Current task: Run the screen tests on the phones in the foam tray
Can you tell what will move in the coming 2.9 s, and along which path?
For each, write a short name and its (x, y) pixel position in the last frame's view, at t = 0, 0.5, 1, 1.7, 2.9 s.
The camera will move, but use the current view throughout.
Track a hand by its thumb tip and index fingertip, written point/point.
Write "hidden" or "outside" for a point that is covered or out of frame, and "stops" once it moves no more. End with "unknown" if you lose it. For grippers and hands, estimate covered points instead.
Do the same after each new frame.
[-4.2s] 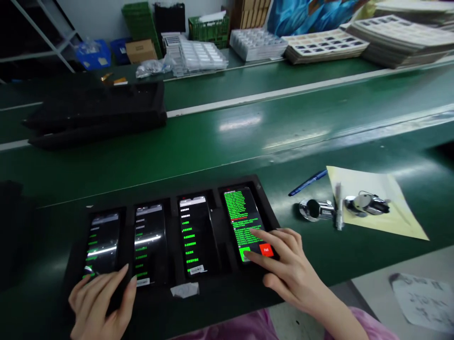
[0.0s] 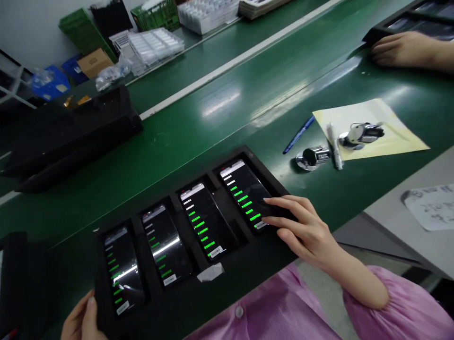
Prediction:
left hand: (96, 293)/(87, 293) (96, 296)/(91, 297) (115, 325)/(105, 332) (164, 305)/(152, 287) (183, 295)/(157, 269)
right hand: (276, 225)/(262, 221) (264, 211)/(254, 201) (255, 235)/(241, 226) (212, 248)/(210, 230) (227, 248)/(203, 241)

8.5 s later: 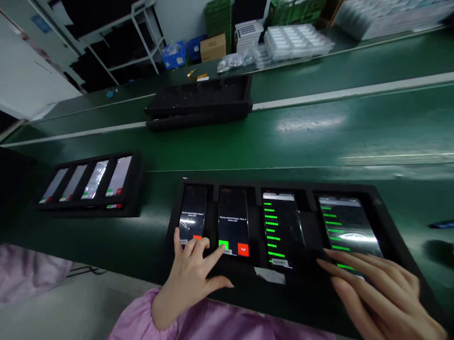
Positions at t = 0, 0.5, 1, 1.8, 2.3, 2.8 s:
left hand: (230, 282)/(221, 247) (178, 256)/(175, 238) (177, 246)/(174, 227) (224, 210)/(226, 204) (183, 212)/(181, 198) (185, 212)/(186, 200)

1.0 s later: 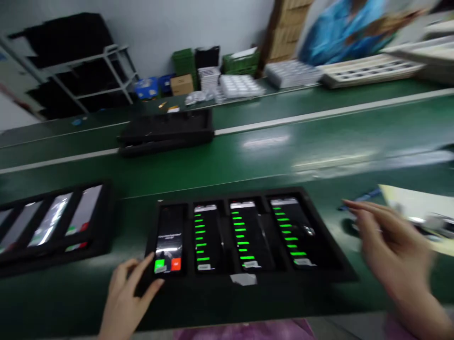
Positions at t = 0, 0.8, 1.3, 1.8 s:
left hand: (158, 271)/(154, 251) (202, 225)/(204, 218) (163, 233)/(160, 220) (165, 233)/(166, 221)
right hand: (352, 217)/(332, 203) (241, 224)/(241, 217) (294, 227)/(283, 214) (288, 222)/(279, 214)

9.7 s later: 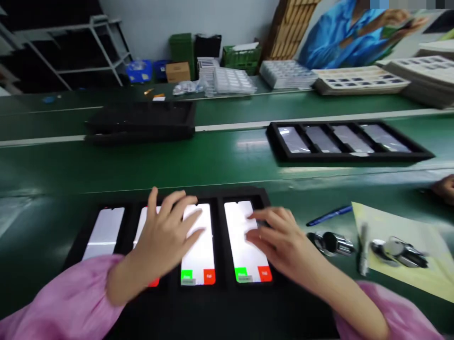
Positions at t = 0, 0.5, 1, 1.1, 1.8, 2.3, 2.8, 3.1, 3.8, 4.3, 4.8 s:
clear protective screen film: (245, 241) (245, 241) (246, 271) (244, 268) (239, 250) (240, 243) (242, 199) (241, 216) (242, 237) stops
clear protective screen film: (198, 246) (198, 246) (198, 246) (198, 246) (198, 246) (198, 246) (198, 246) (198, 246) (198, 246) (182, 255) (200, 204)
right hand: (248, 231)/(243, 237) (260, 222)/(258, 211) (251, 201)/(248, 202) (244, 203)/(243, 200) (270, 221)/(263, 226) (251, 228)/(246, 233) (254, 194)/(258, 195) (259, 220)/(258, 213) unknown

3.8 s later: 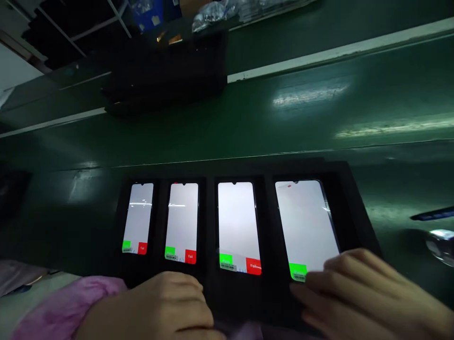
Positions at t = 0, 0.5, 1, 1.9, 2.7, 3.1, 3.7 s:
clear protective screen film: (238, 228) (222, 242) (240, 183) (237, 194) (237, 227) stops
clear protective screen film: (182, 223) (182, 223) (182, 223) (182, 223) (182, 223) (152, 246) (197, 177)
left hand: outside/(226, 339) (178, 223)/(191, 234) (171, 190)/(173, 185) (173, 190)/(174, 190) (141, 325)/(155, 328) (119, 227)/(124, 235) (138, 187)/(141, 184)

